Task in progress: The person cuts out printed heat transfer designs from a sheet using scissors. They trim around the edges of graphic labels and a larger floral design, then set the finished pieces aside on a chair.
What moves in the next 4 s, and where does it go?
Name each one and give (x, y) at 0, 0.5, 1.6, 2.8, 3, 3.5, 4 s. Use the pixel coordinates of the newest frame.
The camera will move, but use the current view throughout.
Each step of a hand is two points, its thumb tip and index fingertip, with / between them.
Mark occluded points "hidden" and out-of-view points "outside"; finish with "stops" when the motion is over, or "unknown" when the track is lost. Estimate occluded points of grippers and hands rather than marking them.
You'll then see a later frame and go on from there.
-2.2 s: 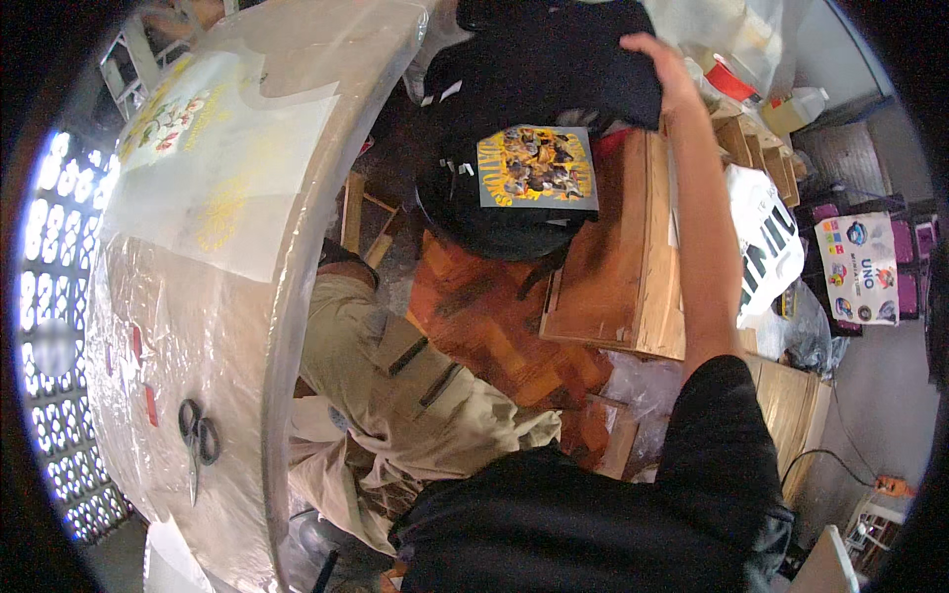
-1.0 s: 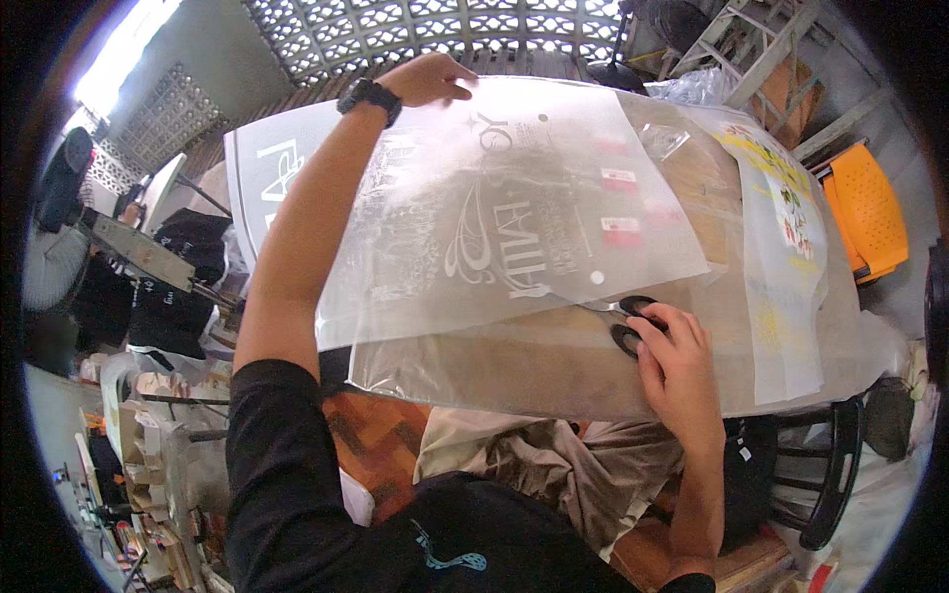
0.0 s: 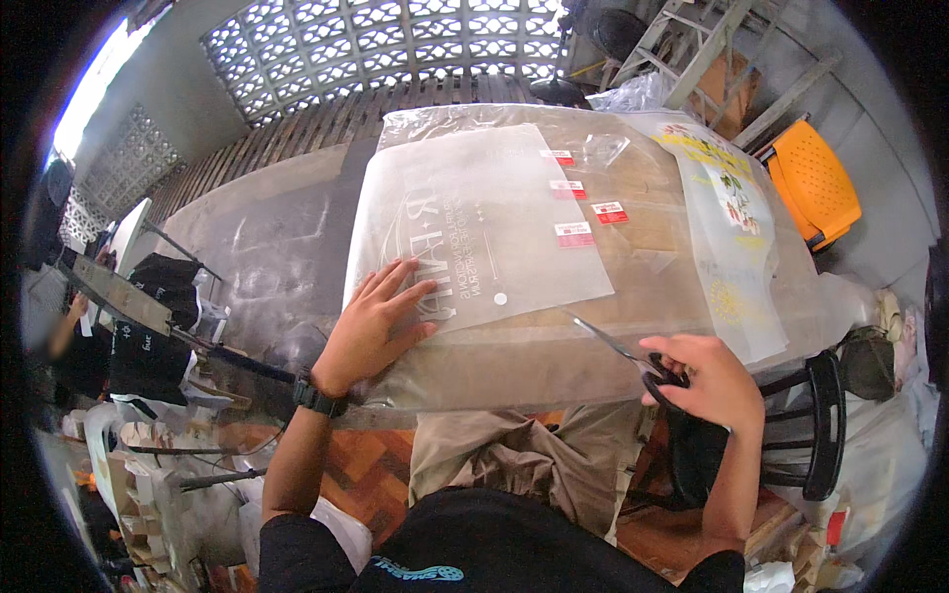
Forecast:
black-handled scissors: (638, 360) (537, 451) (509, 445) (508, 449) (509, 448) (506, 448) (504, 425)
large transfer sheet with white lettering: (452, 230) (451, 264) (444, 287) (440, 296) stops
left hand: (432, 327)/(432, 284) (476, 345)/(446, 284) (477, 383)/(447, 320) (475, 385)/(447, 320) (476, 387)/(447, 319) (491, 380)/(454, 308) (490, 383)/(454, 305)
right hand: (656, 394)/(647, 344) (533, 498)/(518, 462) (494, 470)/(500, 450) (490, 474)/(501, 452) (491, 475)/(502, 453) (491, 481)/(520, 426) (493, 458)/(518, 404)

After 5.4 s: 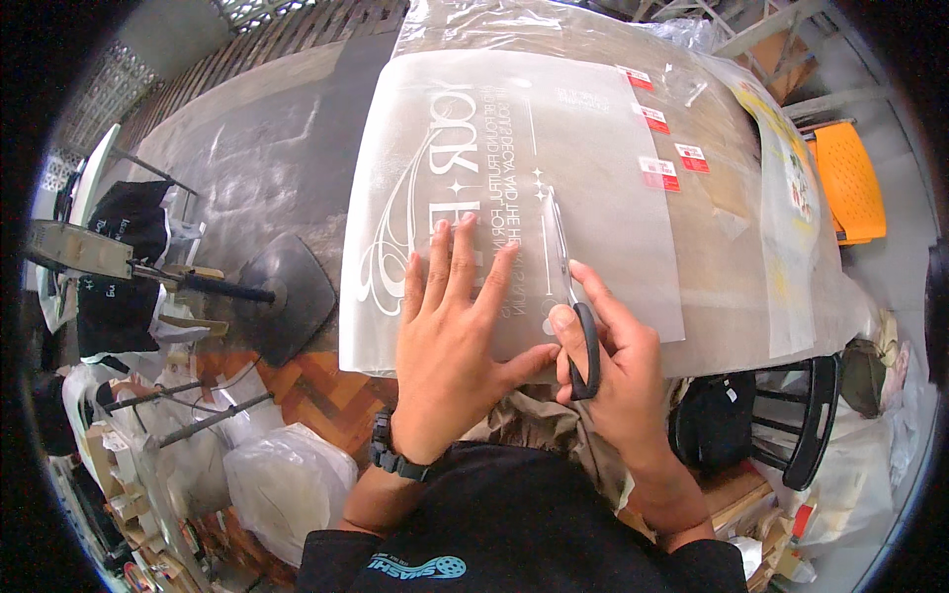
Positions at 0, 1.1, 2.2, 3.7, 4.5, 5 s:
black-handled scissors: (569, 294) (571, 302) (575, 303) (571, 369) (584, 352) (577, 358)
large transfer sheet with white lettering: (474, 200) (485, 197) (488, 198) (497, 244) (487, 240) (473, 236)
left hand: (539, 343)/(510, 244) (536, 346)/(509, 247) (532, 335)/(511, 253) (519, 383)/(512, 315) (542, 406)/(518, 321) (546, 314)/(548, 254)
right hand: (554, 312)/(564, 273) (556, 324)/(570, 281) (558, 320)/(563, 291) (551, 395)/(549, 364) (564, 379)/(587, 316) (558, 390)/(579, 321)

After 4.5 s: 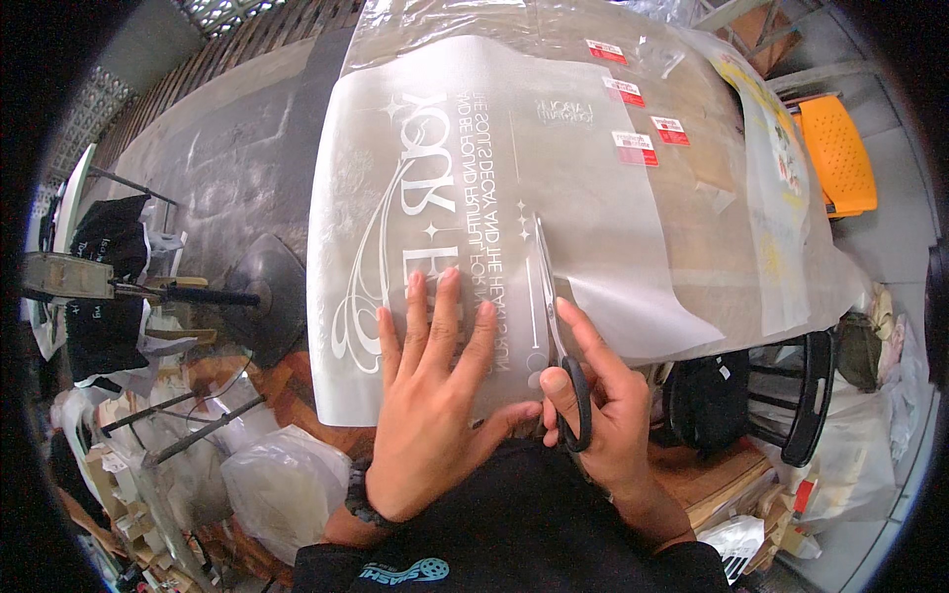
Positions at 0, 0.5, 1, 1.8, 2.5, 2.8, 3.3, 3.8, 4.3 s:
black-handled scissors: (559, 341) (553, 348) (560, 312) (540, 240) (534, 203) (531, 180) (517, 116) (498, 82) (764, 167)
large transfer sheet with white lettering: (445, 230) (431, 227) (428, 223) (421, 222) (413, 215) (413, 210) (414, 204) (416, 199) (403, 203)
left hand: (520, 400)/(488, 312) (518, 303)/(516, 239) (521, 303)/(519, 239) (523, 314)/(521, 238) (526, 306)/(520, 243) (526, 305)/(520, 244) unknown
right hand: (538, 372)/(562, 303) (533, 384)/(554, 308) (540, 340)/(553, 278) (525, 255)/(535, 218) (521, 212)/(528, 180) (518, 189)/(525, 163) (494, 118)/(508, 105) (472, 74)/(489, 70) (695, 226)/(734, 150)

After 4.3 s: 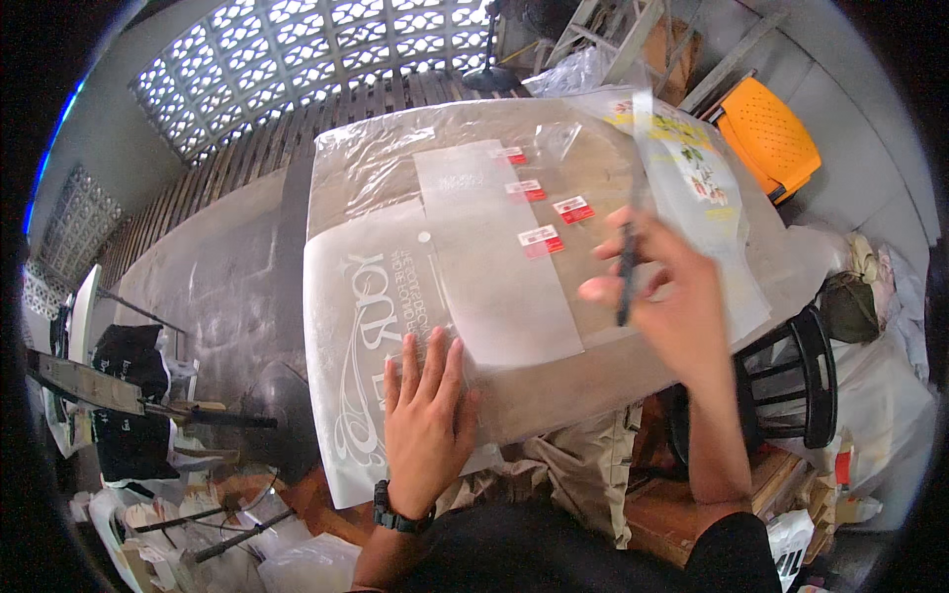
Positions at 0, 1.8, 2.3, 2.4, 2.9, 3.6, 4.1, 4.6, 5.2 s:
black-handled scissors: (632, 222) hidden (737, 281) (750, 268) (559, 491) (535, 476) (538, 480) (524, 409) (504, 326)
large transfer sheet with white lettering: (374, 334) (394, 327) (394, 303) (403, 295) (407, 305) (397, 303) stops
film piece with small white logo: (497, 259) hidden (735, 255) (733, 267) (724, 337) stops
left hand: (470, 395)/(455, 346) (429, 428)/(420, 376) (435, 415)/(418, 354) (429, 401)/(412, 339) (477, 390)/(437, 332) (488, 406)/(444, 341) (499, 414)/(443, 342) stops

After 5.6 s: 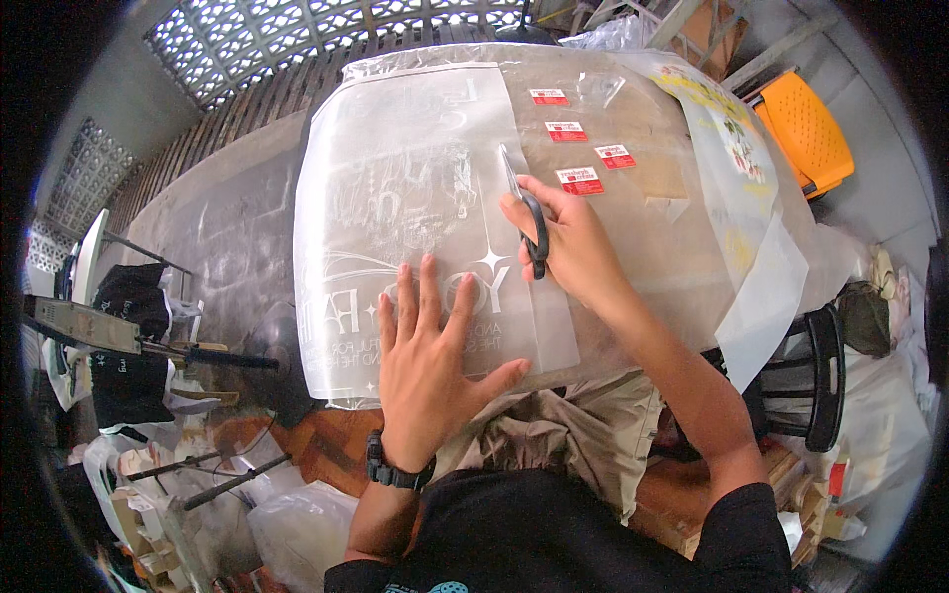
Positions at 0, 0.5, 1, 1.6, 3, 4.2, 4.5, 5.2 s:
black-handled scissors: (522, 200) (498, 122) (514, 105) (687, 268) (565, 524) (535, 448) (535, 447) (534, 422)
large transfer sheet with white lettering: (412, 230) (412, 230) (412, 230) (412, 230) (402, 210) (418, 256) stops
plain narrow film strip: (552, 319) (552, 319) (552, 319) (425, 417) hidden hidden hidden hidden
right hand: (500, 199)/(513, 188) (471, 110)/(485, 112) (492, 113)/(508, 127) (633, 279)/(608, 182) (623, 556)/(616, 493) (513, 486)/(519, 455) (511, 484)/(520, 453) (505, 464)/(537, 387)

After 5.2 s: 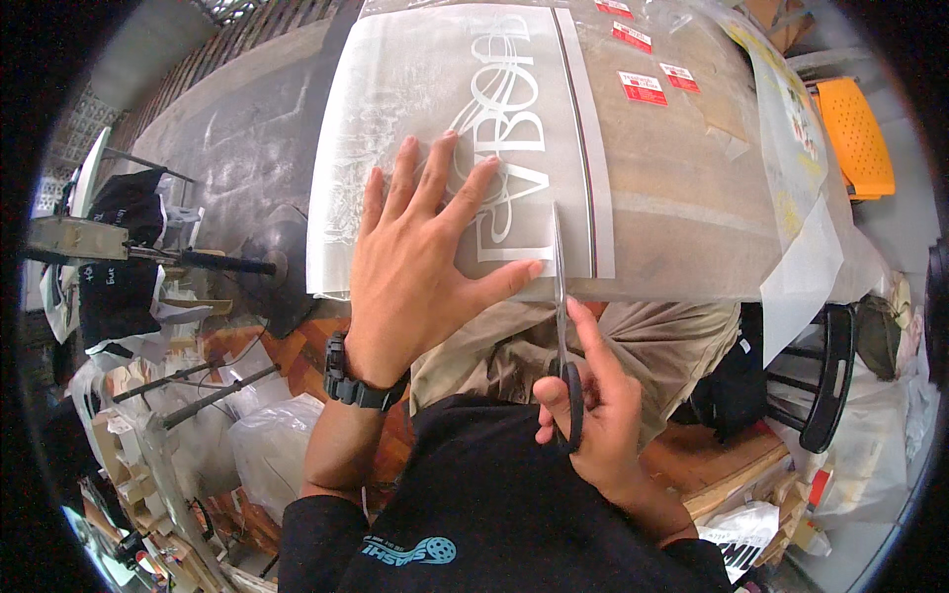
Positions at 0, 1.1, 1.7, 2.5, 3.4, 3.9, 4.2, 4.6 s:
black-handled scissors: (564, 341) (562, 218) (559, 156) (549, 48) (726, 133) (624, 132) (605, 112) (673, 167)
large transfer sheet with white lettering: (445, 145) (445, 145) (445, 145) (445, 145) (435, 124) (469, 200) (460, 184) (437, 190)
film strip with dark line: hidden hidden hidden (589, 199) (608, 238) (235, 345) hidden hidden
right hand: (525, 388)/(570, 301) (535, 225)/(554, 193) (538, 149)/(557, 135) (516, 30)/(535, 40) (665, 214)/(660, 145) (618, 142)/(602, 125) (590, 141)/(583, 123) (645, 219)/(642, 166)

